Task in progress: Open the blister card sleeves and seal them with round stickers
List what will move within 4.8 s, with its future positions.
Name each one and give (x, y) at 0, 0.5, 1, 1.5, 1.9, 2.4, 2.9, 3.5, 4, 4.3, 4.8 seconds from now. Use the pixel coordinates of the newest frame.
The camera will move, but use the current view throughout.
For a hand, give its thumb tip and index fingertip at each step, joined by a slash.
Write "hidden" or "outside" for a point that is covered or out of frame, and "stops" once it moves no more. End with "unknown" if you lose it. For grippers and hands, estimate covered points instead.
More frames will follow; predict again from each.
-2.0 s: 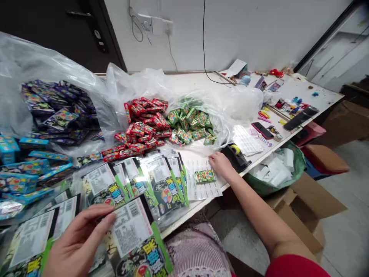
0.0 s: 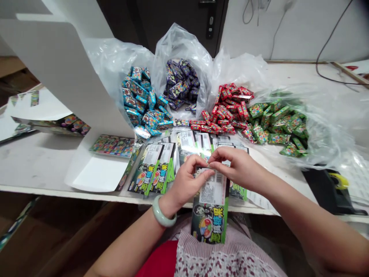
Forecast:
black and green blister card sleeve: (210, 205) (205, 189) (187, 161) (196, 165) (194, 155) (196, 157) (187, 157) (194, 160) (197, 169) (196, 163) (191, 159)
green candy packet: hidden hidden (270, 133) (240, 149) (242, 157) (243, 155) (228, 157) (231, 154) (223, 172) (220, 160) hidden
left hand: (211, 171)/(206, 168) (193, 156)/(193, 152) (171, 157)/(166, 149) (193, 174)/(203, 154) (193, 167)/(195, 141) (194, 169)/(196, 143) (188, 168)/(187, 143) (193, 175)/(192, 145) (196, 186)/(197, 153) (194, 178)/(193, 148) (189, 172)/(187, 145)
right hand: (211, 164)/(210, 164) (224, 153)/(223, 151) (263, 132)/(264, 133) (238, 155)/(238, 146) (242, 168)/(241, 144) (237, 161)/(241, 145) (238, 157)/(237, 159) (230, 165)/(229, 142) (227, 184)/(217, 160) (216, 172)/(214, 152) (227, 126)/(228, 126)

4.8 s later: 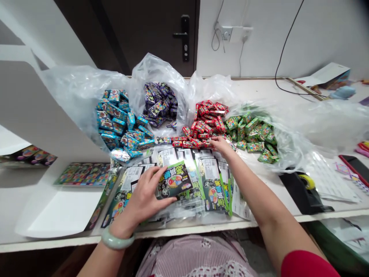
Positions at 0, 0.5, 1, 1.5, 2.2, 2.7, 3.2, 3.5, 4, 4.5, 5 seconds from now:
black and green blister card sleeve: (172, 181) (169, 180) (174, 184) (176, 185) (184, 190) (178, 182) (159, 178) (151, 183) (137, 180) (152, 186) (163, 185)
red candy packet: (210, 143) (214, 168) (217, 174) (218, 176) (203, 190) hidden hidden hidden hidden hidden hidden
purple candy packet: hidden hidden hidden hidden hidden hidden hidden hidden (162, 129) (191, 173) (191, 178)
left hand: (171, 195)/(167, 167) (171, 195)/(166, 166) (174, 197)/(172, 169) (175, 200)/(173, 171) (182, 208)/(180, 173) (184, 196)/(173, 168) (164, 191)/(151, 168) (156, 199)/(139, 172) (144, 194)/(126, 169) (155, 199)/(145, 174) (162, 203)/(156, 173)
right hand: (207, 141)/(209, 141) (213, 176)/(212, 164) (214, 182)/(217, 166) (217, 183)/(219, 167) (203, 205)/(194, 171) (200, 186)/(205, 167) (213, 151)/(211, 148) (164, 130)/(162, 129) (163, 120)/(163, 122) (196, 183)/(190, 179) (195, 191)/(184, 169)

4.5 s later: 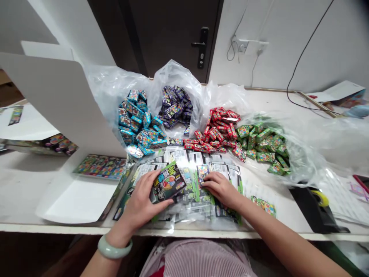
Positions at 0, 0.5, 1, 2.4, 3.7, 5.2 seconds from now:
black and green blister card sleeve: (167, 183) (177, 184) (177, 187) (154, 183) (186, 190) (188, 206)
purple candy packet: (204, 175) (206, 179) (206, 183) hidden hidden hidden
blue candy packet: hidden hidden hidden (165, 125) (206, 183) (196, 174)
left hand: (169, 196)/(161, 170) (175, 200)/(172, 171) (176, 205)/(173, 172) (158, 202)/(145, 171) (182, 207)/(178, 175) (187, 195)/(178, 175)
right hand: (208, 185)/(202, 180) (209, 192)/(199, 169) (213, 197)/(197, 177) (165, 130)/(166, 134) (211, 187)/(207, 172) (205, 191)/(206, 173)

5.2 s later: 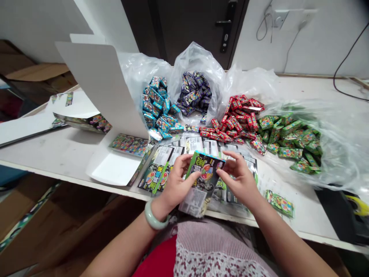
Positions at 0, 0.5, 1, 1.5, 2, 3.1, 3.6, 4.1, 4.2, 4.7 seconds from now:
black and green blister card sleeve: (201, 183) (201, 203) (196, 204) (189, 205) (193, 207) (201, 200) (206, 198) (209, 197) (209, 196) (204, 201)
blue candy packet: (210, 157) (203, 176) (198, 178) (193, 182) (198, 181) (197, 177) hidden hidden hidden hidden
left hand: (200, 174)/(193, 155) (196, 184)/(195, 174) (195, 178)/(193, 177) (188, 181)/(188, 184) (190, 177)/(191, 183) (187, 181)/(190, 174) unknown
right hand: (217, 173)/(220, 157) (216, 180)/(216, 181) (206, 181)/(209, 179) (202, 185)/(203, 188) (208, 188)/(205, 185) (210, 182)/(207, 182) (288, 179)/(282, 177) (296, 190)/(296, 193) (298, 189)/(298, 194) (207, 173)/(211, 176)

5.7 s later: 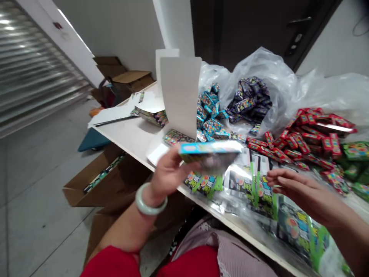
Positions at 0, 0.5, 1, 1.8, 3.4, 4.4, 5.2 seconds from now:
black and green blister card sleeve: (210, 155) (170, 134) (176, 138) stops
blue candy packet: (209, 147) (170, 137) (182, 139) hidden hidden hidden hidden
black and green blister card sleeve: (209, 183) (209, 183) (209, 183) (209, 183) (223, 167) (238, 219) (263, 230)
left hand: (199, 165)/(198, 153) (165, 142)/(168, 135) (176, 146)/(182, 139) (194, 156)/(195, 146) (215, 161)/(216, 147) (235, 197)/(238, 199) (251, 203)/(243, 171)
right hand: (275, 180)/(267, 179) (244, 196)/(241, 197) (225, 205)/(223, 208) (241, 183)/(237, 183) (236, 151)/(237, 152) (256, 216)/(261, 219) (281, 203)/(292, 191)

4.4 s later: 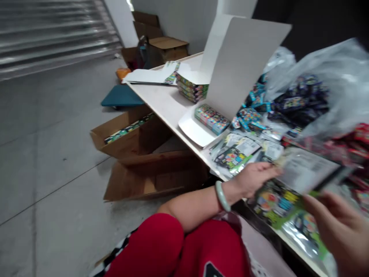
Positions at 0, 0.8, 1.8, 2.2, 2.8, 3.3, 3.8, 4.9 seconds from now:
black and green blister card sleeve: (291, 189) (295, 201) (283, 195) (278, 194) (278, 197) (309, 210) (304, 209) (298, 206)
left hand: (286, 173)/(285, 177) (296, 183)/(292, 156) (282, 172)/(276, 169) (284, 169)/(278, 169) (275, 179)/(279, 177) (308, 192)/(318, 191) (301, 191)/(307, 192) (301, 186)/(304, 184)
right hand: (300, 195)/(302, 199) (330, 191)/(343, 185) (302, 182)/(306, 185) (293, 176)/(294, 180) (296, 192)/(297, 189) (336, 206)/(338, 203) (327, 208)/(328, 205) outside

